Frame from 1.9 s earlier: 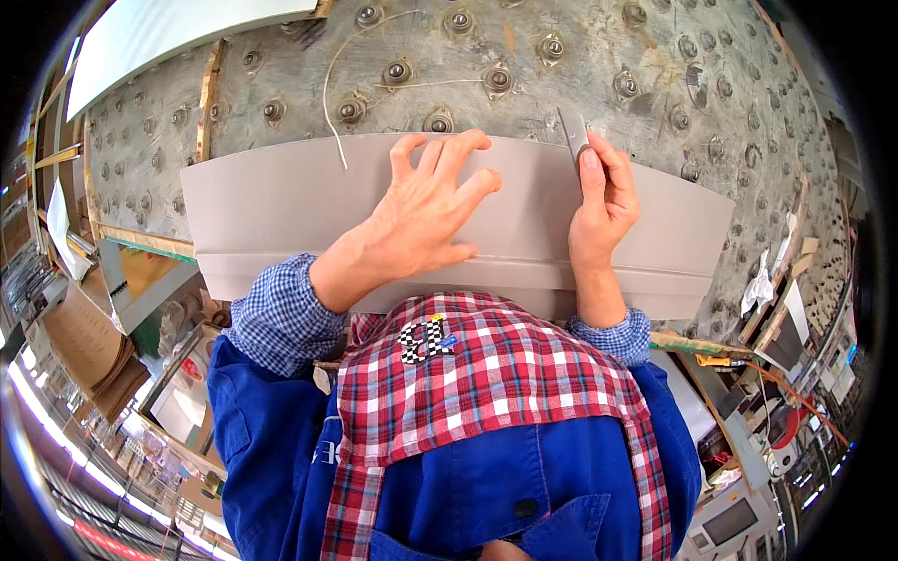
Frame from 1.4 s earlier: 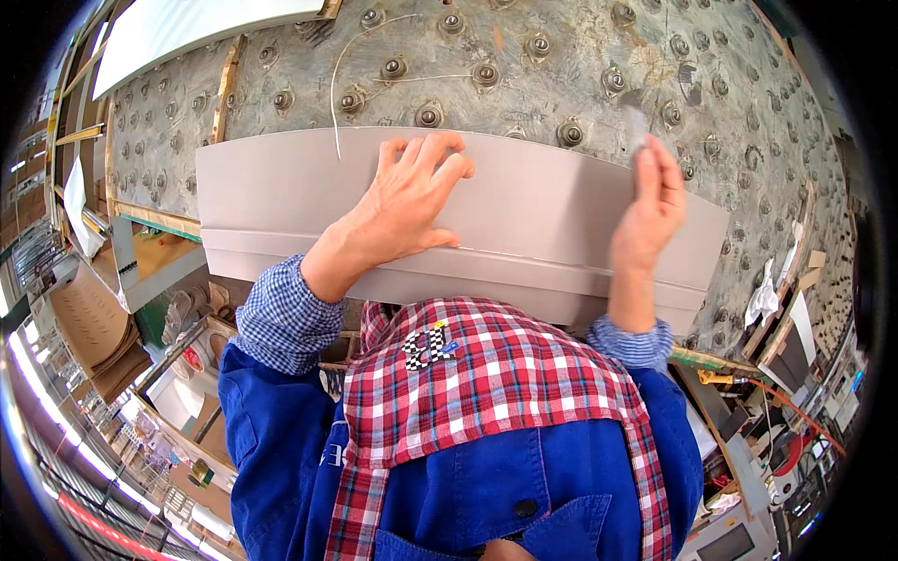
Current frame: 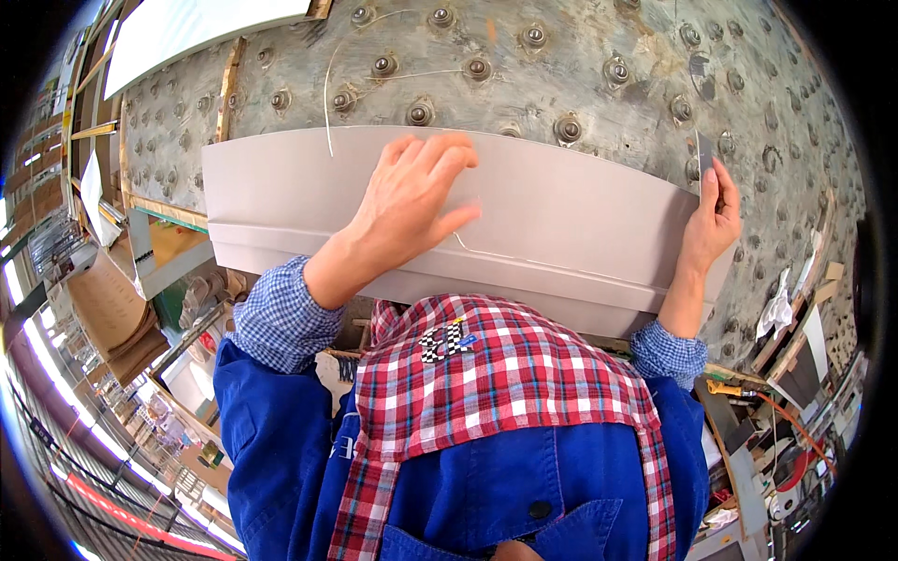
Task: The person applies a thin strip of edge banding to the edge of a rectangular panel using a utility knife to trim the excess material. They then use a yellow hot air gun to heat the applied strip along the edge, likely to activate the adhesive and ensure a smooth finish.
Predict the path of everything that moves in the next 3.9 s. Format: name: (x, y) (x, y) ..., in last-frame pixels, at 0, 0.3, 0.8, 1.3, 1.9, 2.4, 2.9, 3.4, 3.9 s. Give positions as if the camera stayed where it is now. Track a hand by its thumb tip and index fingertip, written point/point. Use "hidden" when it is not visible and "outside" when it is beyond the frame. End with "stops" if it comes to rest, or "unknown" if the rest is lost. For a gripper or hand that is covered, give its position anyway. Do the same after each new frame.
silver utility knife blade: (706, 154) (705, 154) (704, 155) (702, 153) (682, 143) (653, 136) (659, 149) stops
left hand: (465, 226)/(477, 169) (464, 241)/(493, 185) (487, 215)/(508, 162) (508, 218)/(533, 175) (474, 203)/(493, 191) (320, 161)/(319, 133) (347, 257)/(349, 243) (296, 252)/(297, 237) (265, 226)/(262, 223)
right hand: (712, 172)/(713, 159) (711, 172)/(713, 159) (710, 170)/(712, 159) (708, 170)/(709, 158) (691, 158)/(692, 146) (665, 153)/(664, 140) (671, 166)/(669, 152) (673, 171)/(672, 158) (668, 167)/(671, 151)

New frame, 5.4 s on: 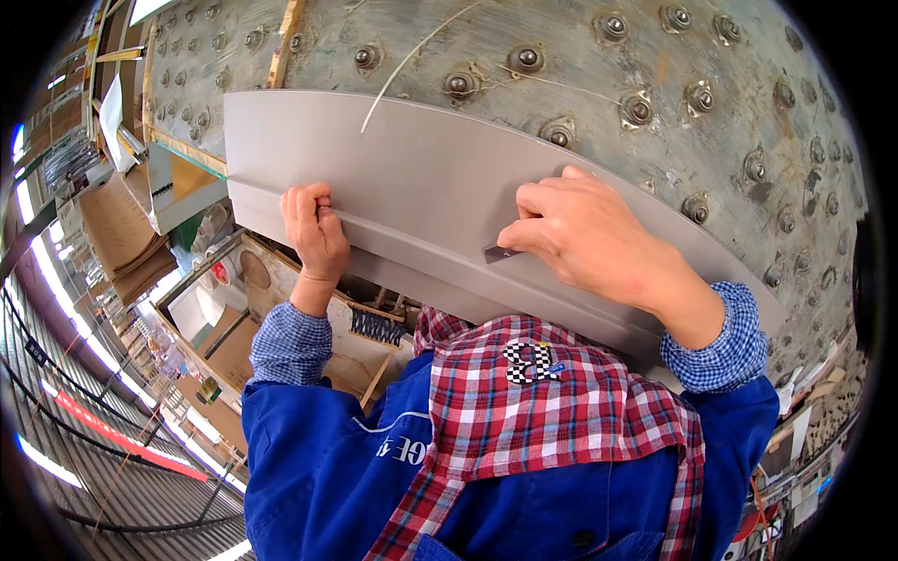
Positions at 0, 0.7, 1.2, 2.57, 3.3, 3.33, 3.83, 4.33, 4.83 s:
silver utility knife blade: (502, 252) (647, 251) (761, 201) (737, 193) (737, 194) (737, 194) (737, 193) (742, 196) (747, 198)
left hand: (323, 208)/(328, 194) (414, 249)/(424, 235) (421, 220)/(420, 223) (562, 269)/(590, 231) (542, 259)/(587, 220) (536, 258)/(582, 217) (533, 260)/(580, 212) (605, 284)/(655, 256) (596, 288)/(645, 255)
right hand: (533, 246)/(517, 247) (680, 257)/(673, 243) (765, 221)/(770, 207) (743, 208)/(748, 197) (743, 211)/(748, 200) (743, 211)/(748, 200) (743, 211)/(748, 200) (747, 214)/(753, 202) (753, 216)/(756, 206)

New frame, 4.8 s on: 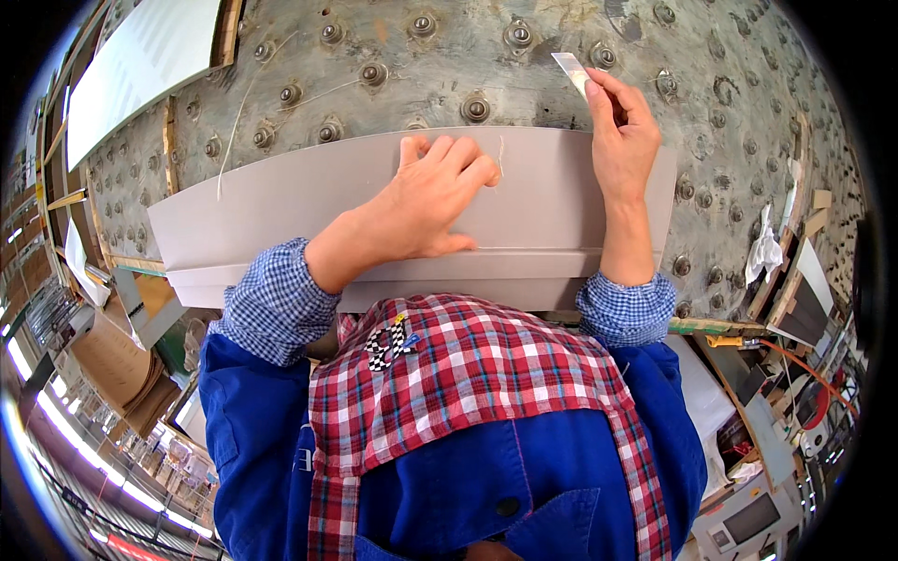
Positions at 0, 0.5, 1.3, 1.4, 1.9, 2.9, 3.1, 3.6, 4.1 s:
silver utility knife blade: (574, 73) (674, 119) (670, 127) (670, 126) (696, 148) (701, 158) (701, 157) (705, 166) (693, 189)
left hand: (466, 242)/(486, 184) (496, 216)/(505, 169) (530, 230)/(551, 174) (538, 211)/(550, 156) (576, 250)/(607, 179) (611, 239)/(648, 171) (616, 250)/(657, 183) (630, 194)/(663, 146) (585, 237)/(620, 224)
right hand: (591, 85)/(589, 73) (683, 137)/(682, 124) (678, 145)/(677, 133) (678, 146)/(677, 134) (703, 166)/(695, 146) (703, 182)/(693, 160) (701, 183)/(693, 160) (705, 187)/(698, 166) (699, 202)/(699, 191)

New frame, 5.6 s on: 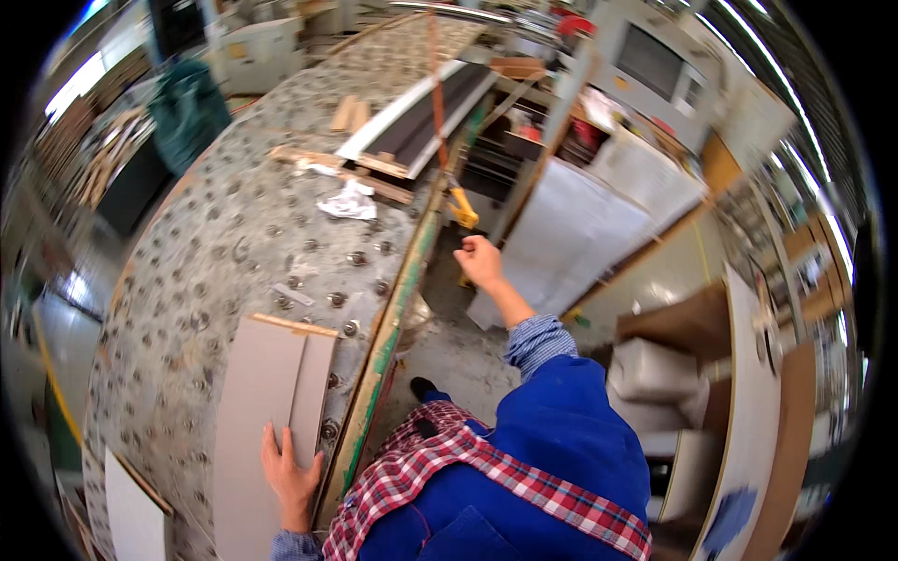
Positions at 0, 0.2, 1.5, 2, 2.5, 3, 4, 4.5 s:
yellow air gun with long metal nozzle: (462, 209) (462, 197) (345, 108) (271, 106) (268, 108) (247, 170) (186, 396) (161, 483)
left hand: (315, 458)/(283, 430) (327, 446)/(295, 416) (317, 451)/(286, 454) (327, 460)/(293, 458) (331, 463)/(294, 464) (326, 544)/(314, 560) outside outside
right hand: (457, 250)/(465, 242) (455, 209)/(463, 204) (304, 53)/(266, 79) (212, 87)/(195, 114) (214, 92)/(196, 115) (200, 147)/(188, 166) (152, 339)/(169, 345) (151, 433)/(166, 430)

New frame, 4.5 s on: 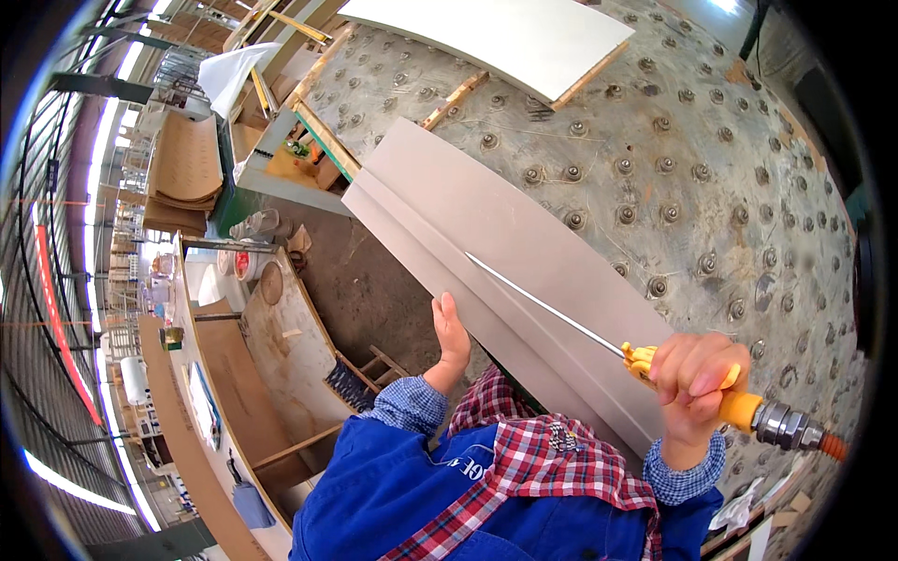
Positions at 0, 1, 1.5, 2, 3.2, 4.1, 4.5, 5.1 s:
yellow air gun with long metal nozzle: (657, 367) (766, 500) (764, 507) (766, 507) (759, 516) (753, 543) (757, 552) (756, 555)
left hand: (441, 295)/(441, 289) (439, 260)/(446, 258) stops

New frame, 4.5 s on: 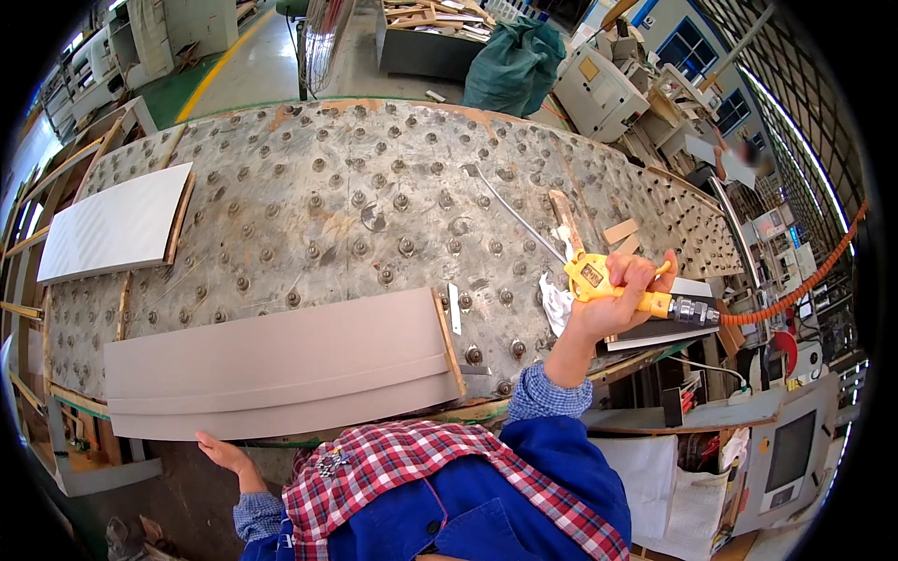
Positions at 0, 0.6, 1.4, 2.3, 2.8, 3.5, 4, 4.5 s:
yellow air gun with long metal nozzle: (595, 278) (600, 279) (609, 271) stops
right hand: (650, 267)/(670, 246) (657, 269)/(679, 253) (682, 279)/(690, 252) (692, 280)/(697, 246) (688, 278)/(693, 244) stops

